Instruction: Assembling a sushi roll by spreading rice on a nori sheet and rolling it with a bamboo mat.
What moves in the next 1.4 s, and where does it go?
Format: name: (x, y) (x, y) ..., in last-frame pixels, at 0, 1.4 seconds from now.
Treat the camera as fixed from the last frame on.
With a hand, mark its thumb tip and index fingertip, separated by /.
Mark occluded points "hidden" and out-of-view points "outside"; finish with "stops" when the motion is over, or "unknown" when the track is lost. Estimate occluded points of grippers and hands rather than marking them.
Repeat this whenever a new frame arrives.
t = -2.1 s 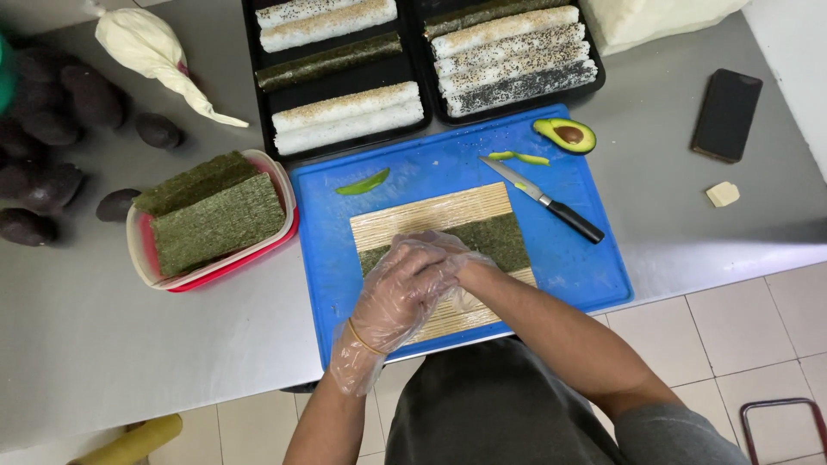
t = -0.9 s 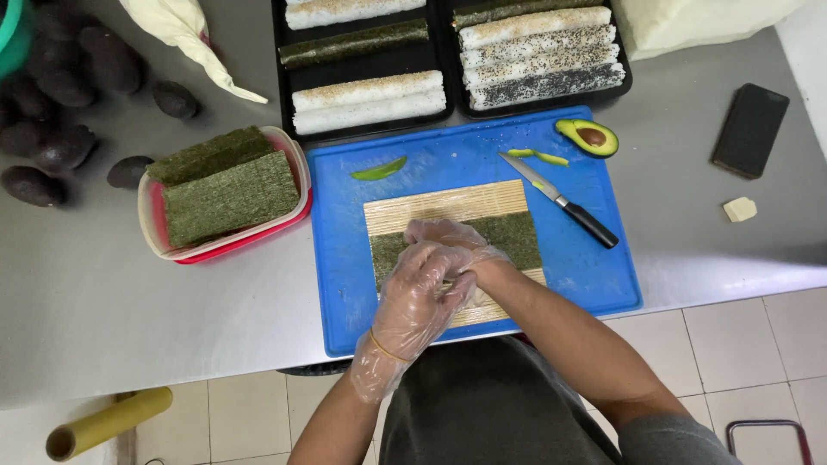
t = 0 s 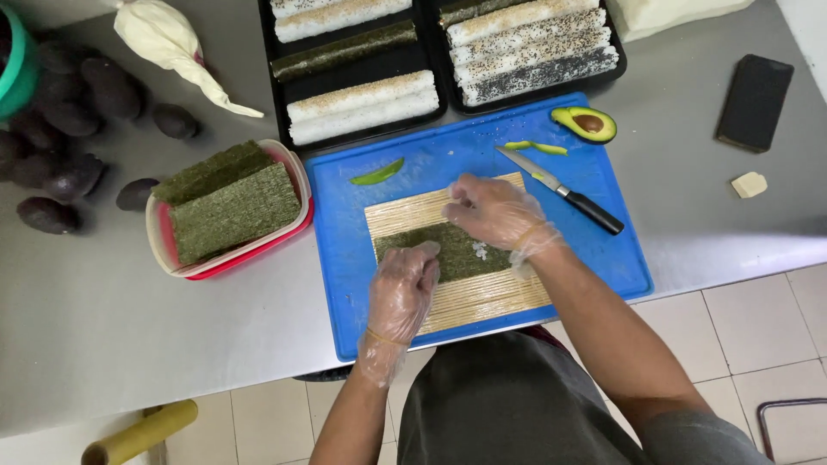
right hand: (440, 204)/(458, 202) (485, 254)/(502, 241)

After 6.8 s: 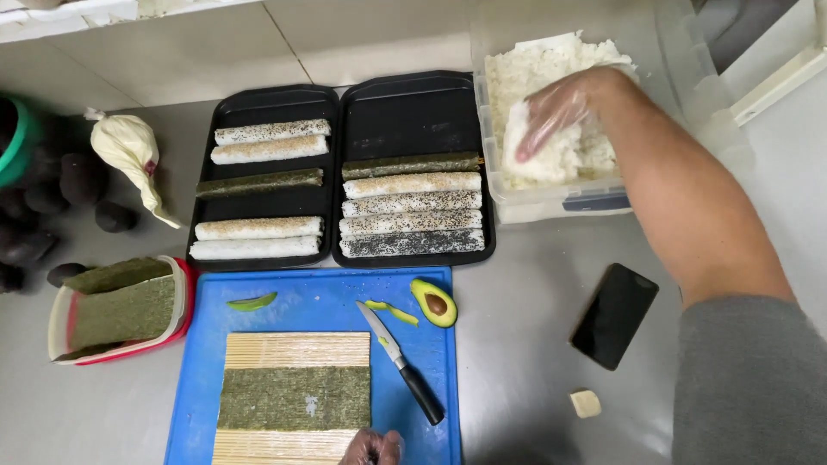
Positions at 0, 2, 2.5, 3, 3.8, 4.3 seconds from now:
handful of white sushi rice: (543, 145) (569, 15) (597, 5) (611, 45) (347, 384) (282, 390)
right hand: (517, 166)/(524, 103) outside outside (689, 13)/outside (348, 341)/(332, 324) (267, 401)/(275, 342)

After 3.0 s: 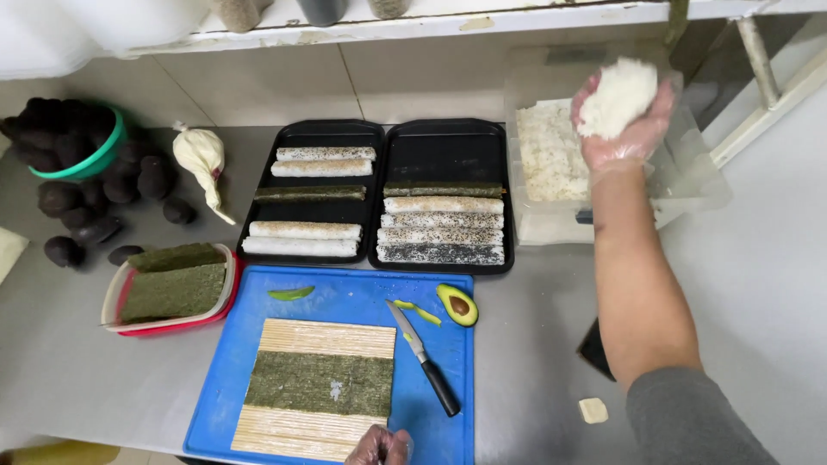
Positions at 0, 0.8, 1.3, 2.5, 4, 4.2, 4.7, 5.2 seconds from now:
handful of white sushi rice: (618, 98) (380, 362) (316, 370) (298, 382) (297, 387) (298, 389) (300, 387) (313, 383)
left hand: (404, 425)/(389, 461) (340, 413)/(318, 366) (269, 389)/(273, 367) (287, 389)/(294, 372) (270, 366)/(266, 358) (272, 357)/(269, 357) (290, 355)/(283, 359) (314, 355)/(308, 356)
right hand: (674, 78)/(631, 61) (388, 320)/(371, 309) (299, 380)/(312, 327) (312, 403)/(305, 377) (287, 366)/(287, 364) (283, 359)/(279, 360) (299, 368)/(300, 365) (320, 383)/(325, 359)

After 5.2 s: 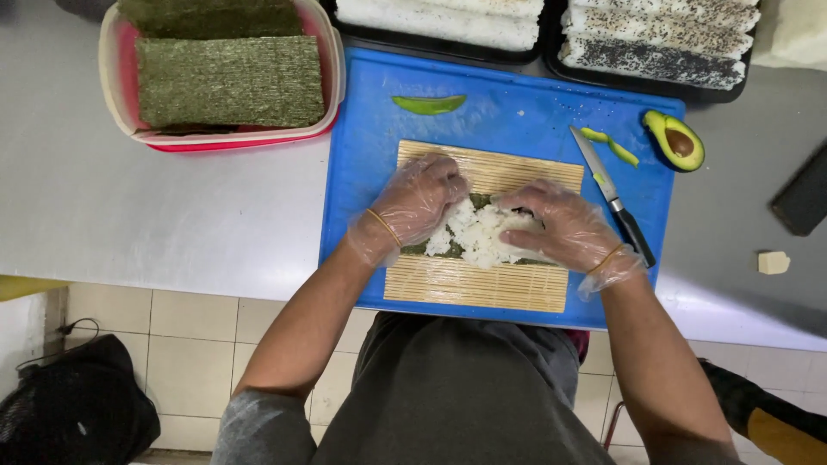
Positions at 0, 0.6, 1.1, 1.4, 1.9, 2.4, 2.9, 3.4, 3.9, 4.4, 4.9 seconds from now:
handful of white sushi rice: (478, 232) (490, 235) (493, 244) (491, 242) (481, 220) (482, 223) (481, 231) (491, 230) stops
left hand: (467, 198)/(457, 198) (508, 207)/(500, 206) (539, 221)/(536, 208) (544, 223)/(533, 216) (535, 224)/(541, 223) (491, 276)/(485, 270) (439, 261)/(433, 237) (357, 228)/(387, 185) (380, 228)/(393, 175) (513, 292)/(512, 245) (531, 290)/(538, 249)
right hand: (501, 236)/(497, 205) (531, 236)/(530, 213) (549, 246)/(555, 222) (570, 237)/(585, 224) (564, 221)/(564, 219) (505, 251)/(505, 218) (504, 241)/(498, 223) (417, 277)/(412, 241) (409, 268)/(402, 215) (540, 257)/(523, 240) (560, 269)/(547, 257)

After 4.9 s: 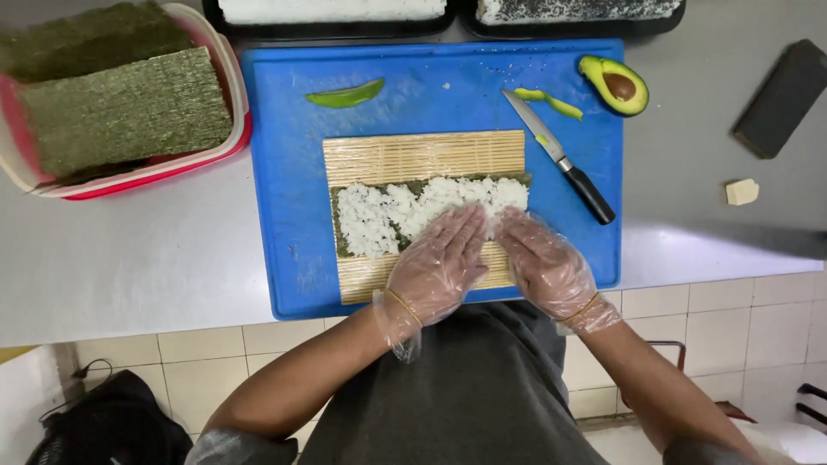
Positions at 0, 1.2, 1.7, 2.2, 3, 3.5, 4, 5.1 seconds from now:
left hand: (488, 269)/(487, 225) (407, 216)/(393, 144) (399, 250)/(357, 178) (327, 199)/(311, 160) (419, 192)/(413, 192) (420, 180)/(415, 186) (477, 285)/(486, 246) (526, 249)/(528, 195)
right hand: (511, 243)/(496, 233) (478, 222)/(484, 211) (411, 275)/(399, 229) (367, 287)/(353, 240) (456, 192)/(446, 179) (507, 223)/(493, 209) (521, 256)/(502, 238) (540, 236)/(539, 191)

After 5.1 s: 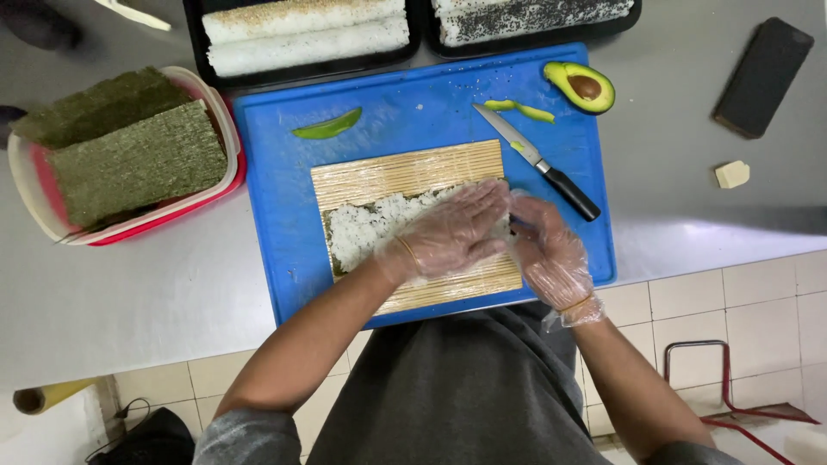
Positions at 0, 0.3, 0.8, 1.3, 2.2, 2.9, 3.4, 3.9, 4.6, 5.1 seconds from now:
left hand: (510, 251)/(509, 199) (381, 218)/(376, 163) (383, 246)/(345, 196) (369, 239)/(353, 203) (354, 277)/(354, 276) (391, 274)/(389, 271) (428, 270)/(419, 255) (390, 231)/(382, 200) (423, 249)/(395, 188) (385, 213)/(399, 178)
right hand: (522, 237)/(516, 194) (465, 248)/(465, 206) (390, 290)/(386, 231) (428, 278)/(423, 262) (400, 260)/(390, 249) (471, 245)/(467, 238) (463, 277)/(453, 255) (412, 275)/(408, 230) (400, 240)/(398, 225) (431, 219)/(433, 208)

